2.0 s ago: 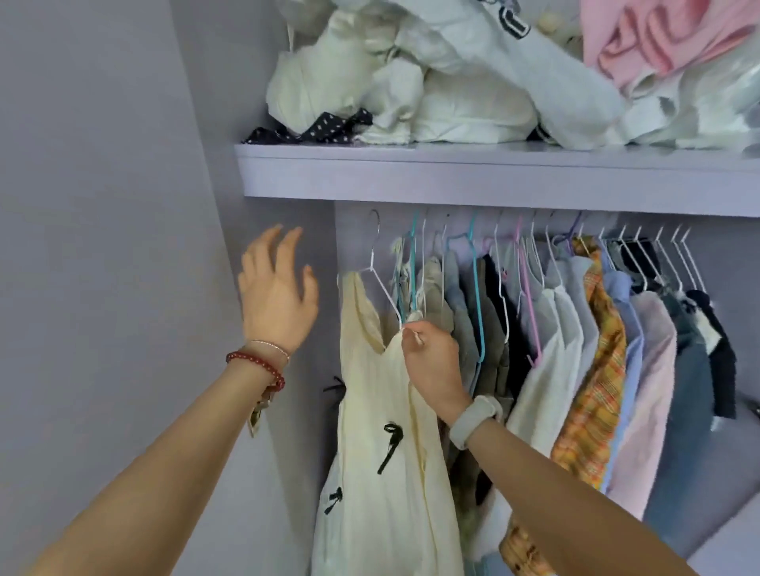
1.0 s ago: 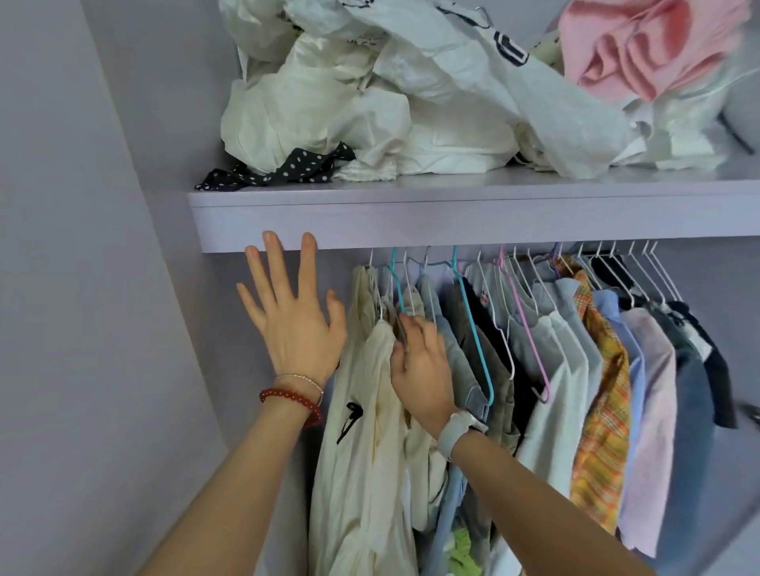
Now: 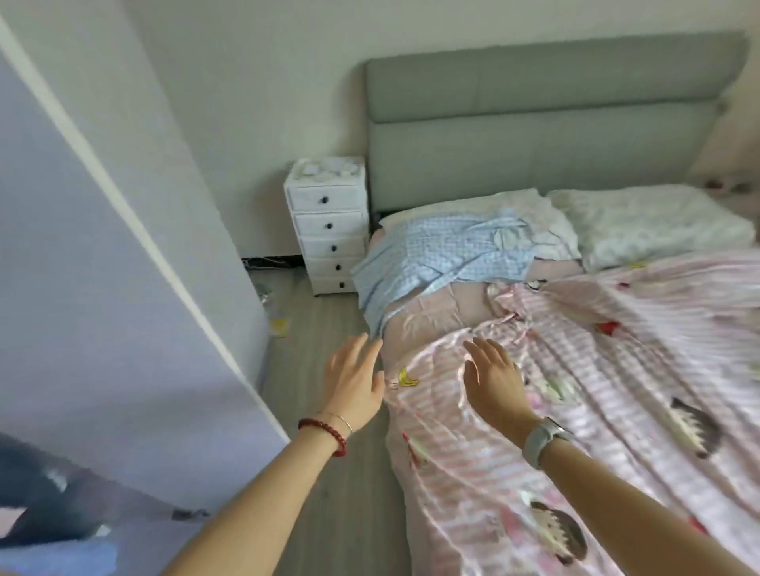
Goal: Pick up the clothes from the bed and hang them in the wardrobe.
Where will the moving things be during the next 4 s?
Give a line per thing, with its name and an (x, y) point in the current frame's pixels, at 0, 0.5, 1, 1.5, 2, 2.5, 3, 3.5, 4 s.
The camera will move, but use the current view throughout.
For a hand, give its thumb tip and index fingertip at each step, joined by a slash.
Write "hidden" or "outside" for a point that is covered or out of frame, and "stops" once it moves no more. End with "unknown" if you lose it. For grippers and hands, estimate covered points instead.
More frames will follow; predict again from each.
blue gingham top on pink hanger: (439, 255) (439, 255) (439, 255) (458, 245) (452, 229) (436, 289) (286, 447) outside outside
left hand: (382, 363)/(379, 329) (455, 258)/(456, 243) (452, 264)/(450, 251) (448, 259)/(447, 250) (461, 159)/(460, 153) (408, 229)/(402, 243) (195, 404)/(178, 427) outside unknown
right hand: (468, 361)/(466, 353) (539, 277)/(540, 272) (524, 271)/(524, 274) (533, 236)/(527, 245) (521, 184)/(516, 193) (508, 212)/(508, 225) (312, 357)/(340, 360) outside unknown

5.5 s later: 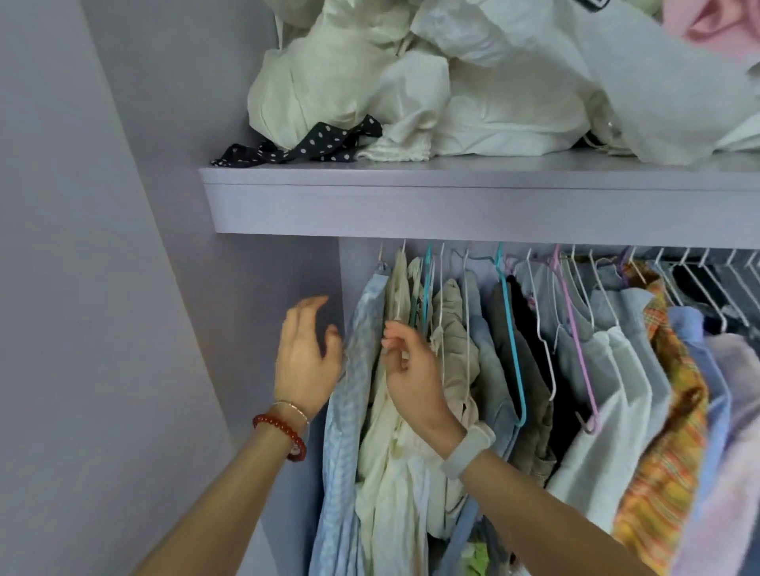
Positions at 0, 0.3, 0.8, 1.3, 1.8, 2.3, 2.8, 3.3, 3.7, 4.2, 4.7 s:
cream top with black bows on hanger: (382, 451) (388, 436) (368, 444) (355, 455) (361, 416) stops
blue gingham top on pink hanger: (347, 433) (355, 444) (337, 442) (322, 451) (322, 411) stops
bunch of white and cream tops on hangers: (410, 475) (421, 447) (396, 455) (381, 452) (385, 388) stops
bunch of trousers on hangers: (499, 392) (499, 392) (499, 392) (499, 392) (495, 416) (501, 434) (459, 442) (458, 429) (448, 394) stops
bunch of white, plaid and pastel shirts on hangers: (665, 439) (665, 439) (665, 439) (665, 439) (665, 439) (665, 439) (665, 439) (665, 439) (656, 455) (645, 451) (624, 443)
left hand: (330, 319)/(324, 294) (399, 323)/(384, 301) (349, 315)/(356, 302) (355, 311)/(333, 289) (495, 358)/(474, 337) (495, 359)/(485, 354) (436, 348)/(434, 339) (473, 342)/(441, 310) (638, 354)/(601, 311) (640, 362)/(594, 312) (603, 358)/(575, 315)
right hand: (390, 346)/(382, 325) (426, 336)/(428, 337) (389, 341)/(382, 321) (402, 360)/(389, 341) (574, 379)/(583, 357) (559, 372)/(559, 354) (480, 355)/(477, 320) (546, 373)/(528, 345) (758, 394)/(751, 370) (716, 382)/(709, 367) (650, 366)/(652, 336)

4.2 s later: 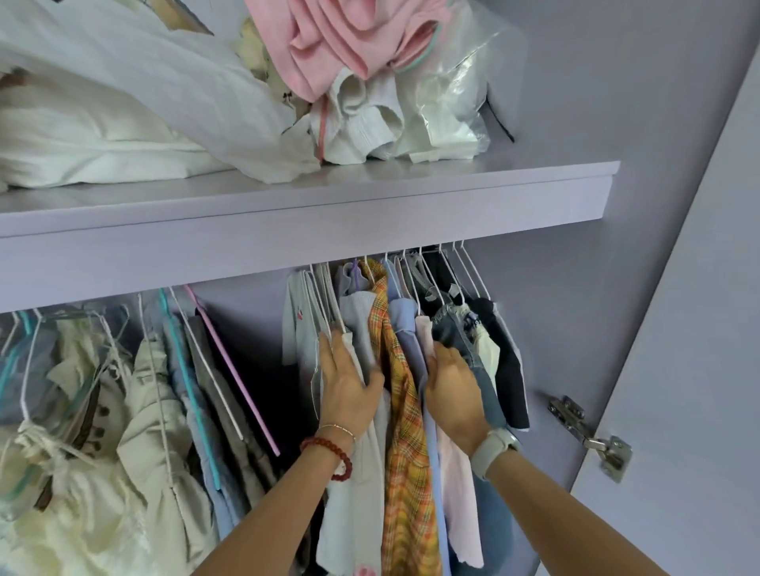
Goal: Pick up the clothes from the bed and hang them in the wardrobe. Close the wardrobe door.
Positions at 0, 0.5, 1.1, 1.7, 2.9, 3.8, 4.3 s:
bunch of white, plaid and pastel shirts on hangers: (404, 439) (382, 441) (344, 467) (365, 459) (377, 494) outside outside
bunch of denim and dark tops on hangers: (493, 380) (493, 380) (493, 380) (466, 397) (493, 417) hidden hidden
left hand: (375, 362)/(331, 323) (348, 367)/(319, 330) (315, 371)/(302, 336) (368, 385)/(348, 353) (367, 374)/(346, 329) unknown
right hand: (433, 360)/(431, 346) (383, 363)/(385, 332) (334, 382)/(330, 344) (447, 322)/(482, 296) (490, 340)/(491, 302) unknown

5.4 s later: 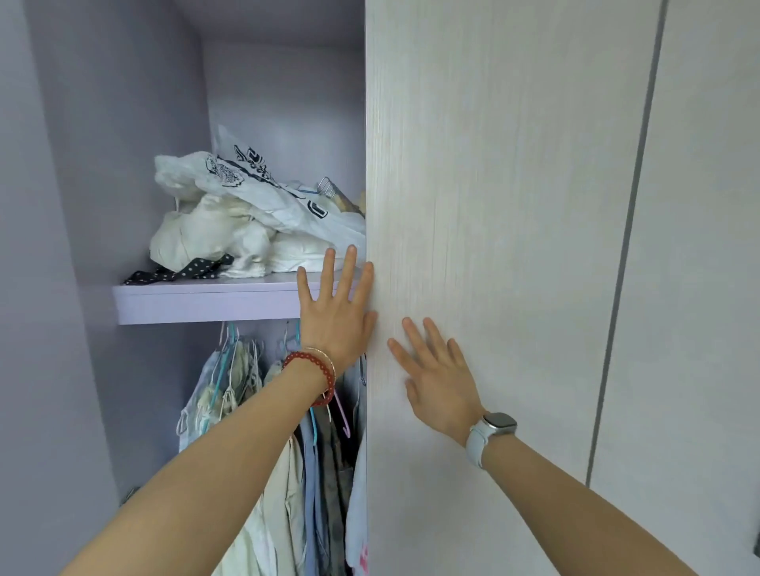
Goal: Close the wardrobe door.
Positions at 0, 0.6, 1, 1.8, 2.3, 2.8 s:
plain wardrobe door: (499, 285) (487, 396) stops
wardrobe door with black handle: (42, 333) (42, 333) (42, 333) (162, 465) (208, 374) (206, 337)
left hand: (368, 312)/(362, 263) (142, 397)/(149, 383) unknown
right hand: (414, 401)/(400, 352) (277, 427)/(254, 410) outside outside/(258, 523) (369, 487)/(366, 422) (379, 440)/(370, 385)

